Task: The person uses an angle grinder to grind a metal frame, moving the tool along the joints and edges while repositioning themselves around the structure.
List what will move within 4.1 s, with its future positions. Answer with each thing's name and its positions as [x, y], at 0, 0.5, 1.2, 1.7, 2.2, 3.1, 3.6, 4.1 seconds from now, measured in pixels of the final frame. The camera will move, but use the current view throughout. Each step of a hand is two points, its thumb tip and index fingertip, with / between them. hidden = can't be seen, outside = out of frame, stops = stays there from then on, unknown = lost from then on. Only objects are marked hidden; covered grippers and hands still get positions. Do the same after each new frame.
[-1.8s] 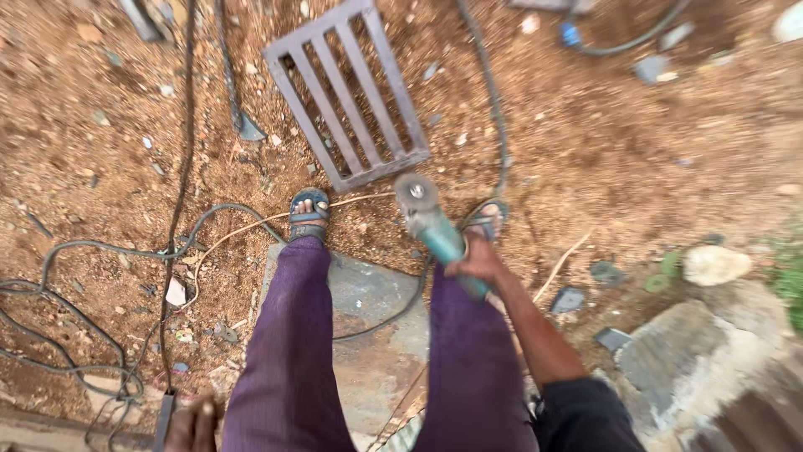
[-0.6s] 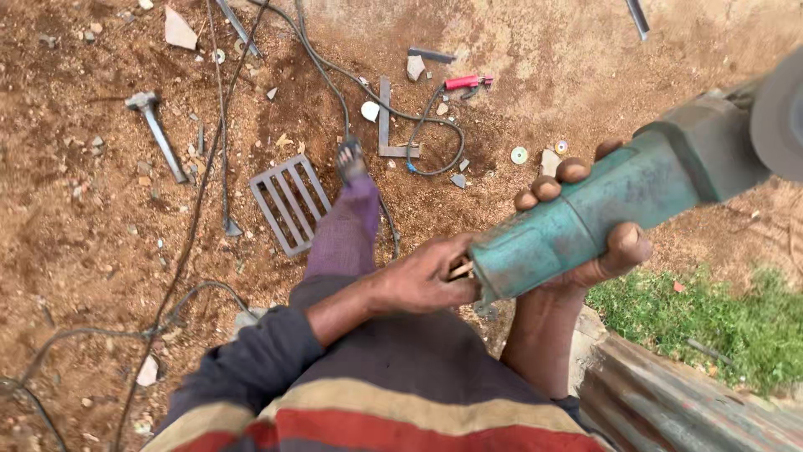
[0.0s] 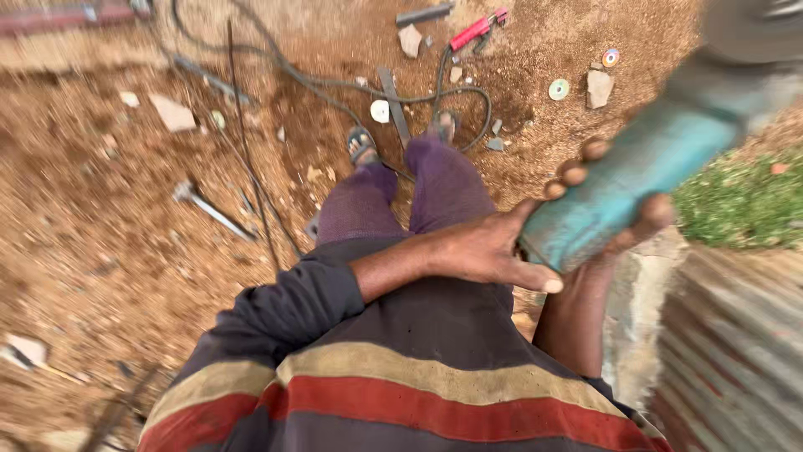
teal angle grinder: [659, 144] [585, 208] [505, 236] [469, 263] [483, 219] [490, 158] [486, 149] [495, 149]
left hand: [552, 289]/[549, 209] outside outside outside [454, 80]/[469, 68] [469, 179]/[472, 162] [468, 167]/[472, 156] [490, 159]/[487, 165]
right hand: [658, 217]/[622, 157] [553, 233]/[546, 209] [482, 235]/[479, 224] [442, 258]/[450, 251] [450, 204]/[476, 233] [453, 162]/[497, 186] [440, 154]/[490, 177] [452, 153]/[513, 169]

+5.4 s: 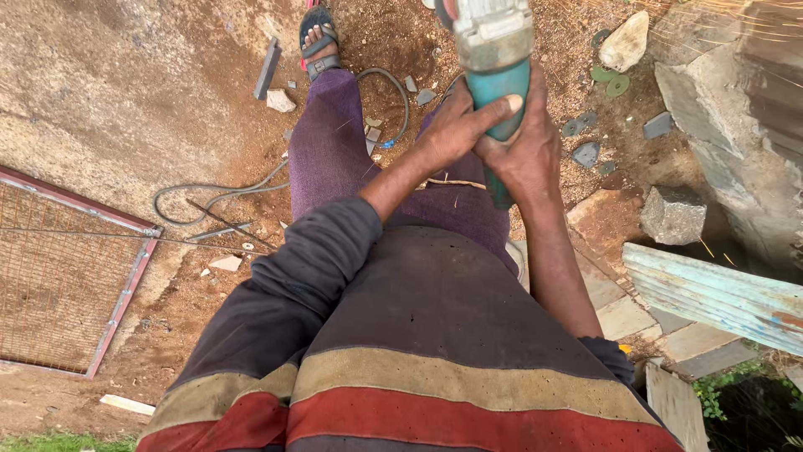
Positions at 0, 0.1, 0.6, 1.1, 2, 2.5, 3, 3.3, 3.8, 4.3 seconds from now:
teal angle grinder: [494, 69] [497, 74] [493, 74] [491, 78] [492, 77] [490, 72] [481, 70] [481, 63] [480, 58] [488, 57]
left hand: [513, 104]/[505, 76] [513, 104]/[496, 76] [514, 108]/[491, 70] [509, 111]/[487, 78] [512, 112]/[487, 71] [513, 106]/[487, 69] [501, 106]/[488, 66] [500, 98]/[494, 62] [503, 86]/[493, 56] [510, 89]/[488, 53]
right hand: [479, 132]/[535, 57] [479, 133]/[535, 63] [483, 143]/[535, 61] [477, 143]/[534, 68] [475, 140]/[535, 63] [472, 137]/[525, 56] [468, 136]/[523, 57] [464, 126]/[521, 55] [470, 119]/[517, 41] [471, 126]/[526, 42]

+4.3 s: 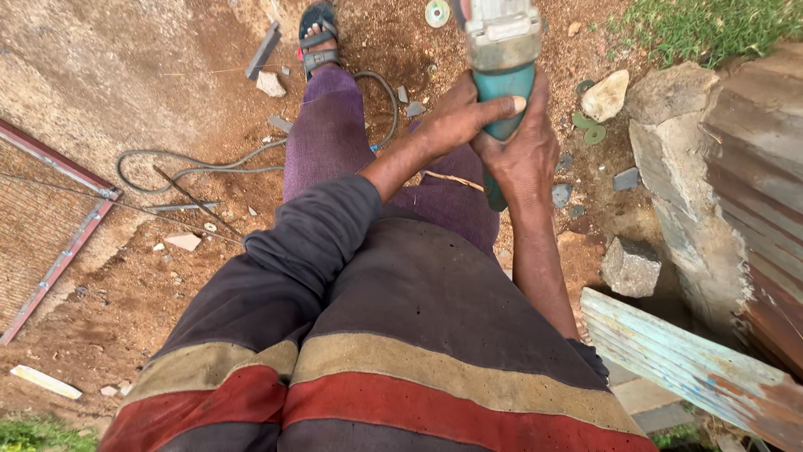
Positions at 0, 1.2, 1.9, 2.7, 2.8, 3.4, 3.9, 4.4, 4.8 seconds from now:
teal angle grinder: [502, 69] [487, 59] [476, 37] [462, 40] [450, 28] [455, 93] [460, 82] [451, 78] [415, 54]
left hand: [515, 102]/[500, 68] [498, 94]/[493, 69] [491, 81]/[480, 62] [478, 74]/[456, 41] [470, 68]/[449, 34] [471, 132]/[437, 90] [464, 122]/[434, 75] [452, 120]/[426, 80] [431, 84]/[411, 43]
right hand: [471, 128]/[539, 63] [462, 123]/[525, 58] [466, 105]/[517, 38] [438, 103]/[500, 32] [433, 95]/[493, 24] [427, 152]/[485, 102] [429, 140]/[496, 92] [418, 130]/[481, 84] [395, 107]/[452, 45]

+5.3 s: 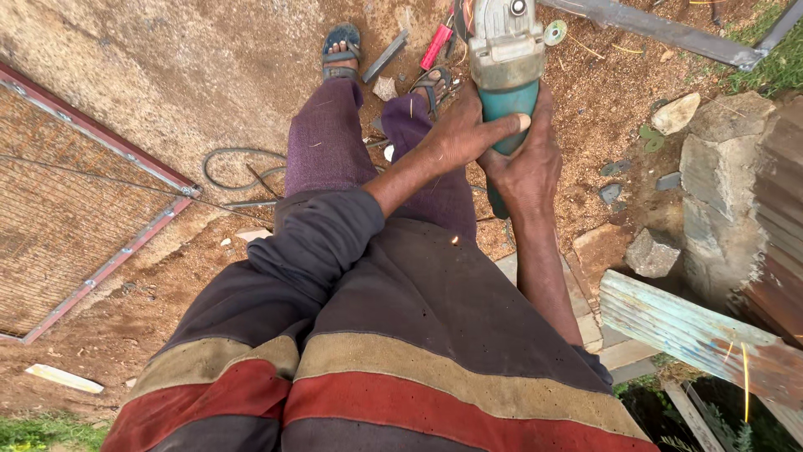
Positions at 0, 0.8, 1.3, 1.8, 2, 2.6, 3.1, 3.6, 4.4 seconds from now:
teal angle grinder: [507, 83] [502, 74] [501, 73] [495, 74] [504, 65] [503, 62] [506, 68] [503, 67] [494, 73]
left hand: [522, 122]/[494, 71] [519, 112]/[502, 72] [519, 113]/[502, 67] [514, 112]/[508, 68] [523, 108]/[501, 61] [521, 102]/[494, 62] [525, 106]/[497, 54] [523, 103]/[487, 60] [516, 108]/[484, 67]
right hand: [478, 139]/[544, 79] [476, 137]/[538, 70] [482, 132]/[547, 69] [480, 131]/[543, 65] [484, 128]/[549, 67] [484, 124]/[548, 62] [483, 120]/[547, 60] [478, 126]/[540, 60] [475, 131]/[534, 64]

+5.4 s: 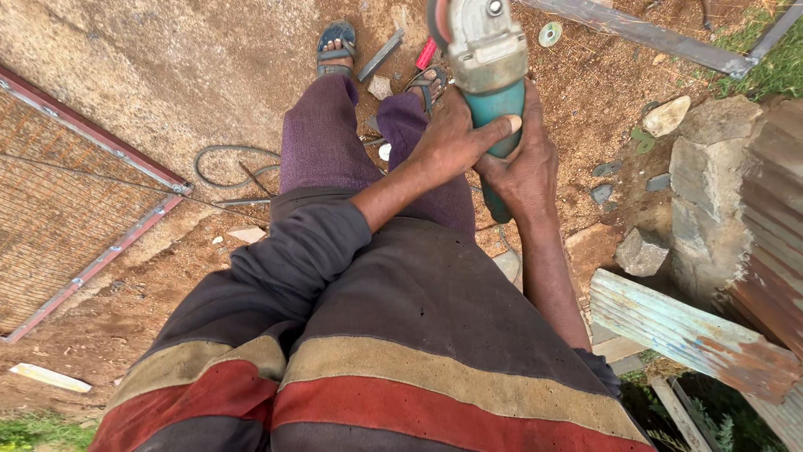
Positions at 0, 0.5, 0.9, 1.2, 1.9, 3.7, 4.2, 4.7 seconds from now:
teal angle grinder: [491, 84] [495, 83] [508, 75] [507, 72] [513, 70] [561, 279] [516, 259] [540, 219]
grey welded metal frame: [659, 38] [659, 38] [659, 38] [659, 38] [659, 38] hidden hidden [442, 115]
left hand: [514, 121]/[475, 79] [514, 120]/[475, 80] [526, 113]/[482, 75] [529, 107]/[493, 58] [529, 111]/[497, 63] unknown
right hand: [470, 146]/[526, 77] [471, 146]/[531, 73] [484, 127]/[548, 65] [484, 132]/[548, 63] [486, 123]/[554, 67] [521, 285]/[562, 297] [482, 274]/[526, 276] [501, 240]/[561, 232]

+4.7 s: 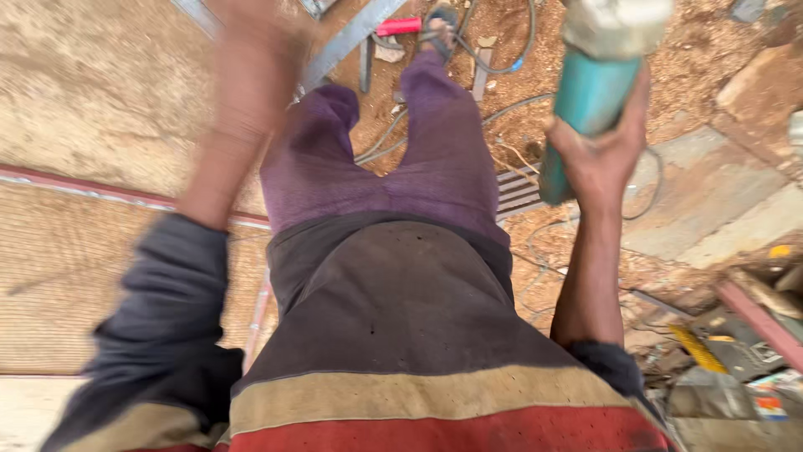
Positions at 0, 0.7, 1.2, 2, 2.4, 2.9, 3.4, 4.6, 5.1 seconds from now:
teal angle grinder: [602, 65] outside outside outside outside outside outside outside outside
right hand: [559, 124]/[647, 63] [523, 69]/outside [527, 67]/outside [528, 59]/outside [530, 61]/outside [534, 57]/outside [535, 52]/outside [540, 53]/outside [534, 49]/outside

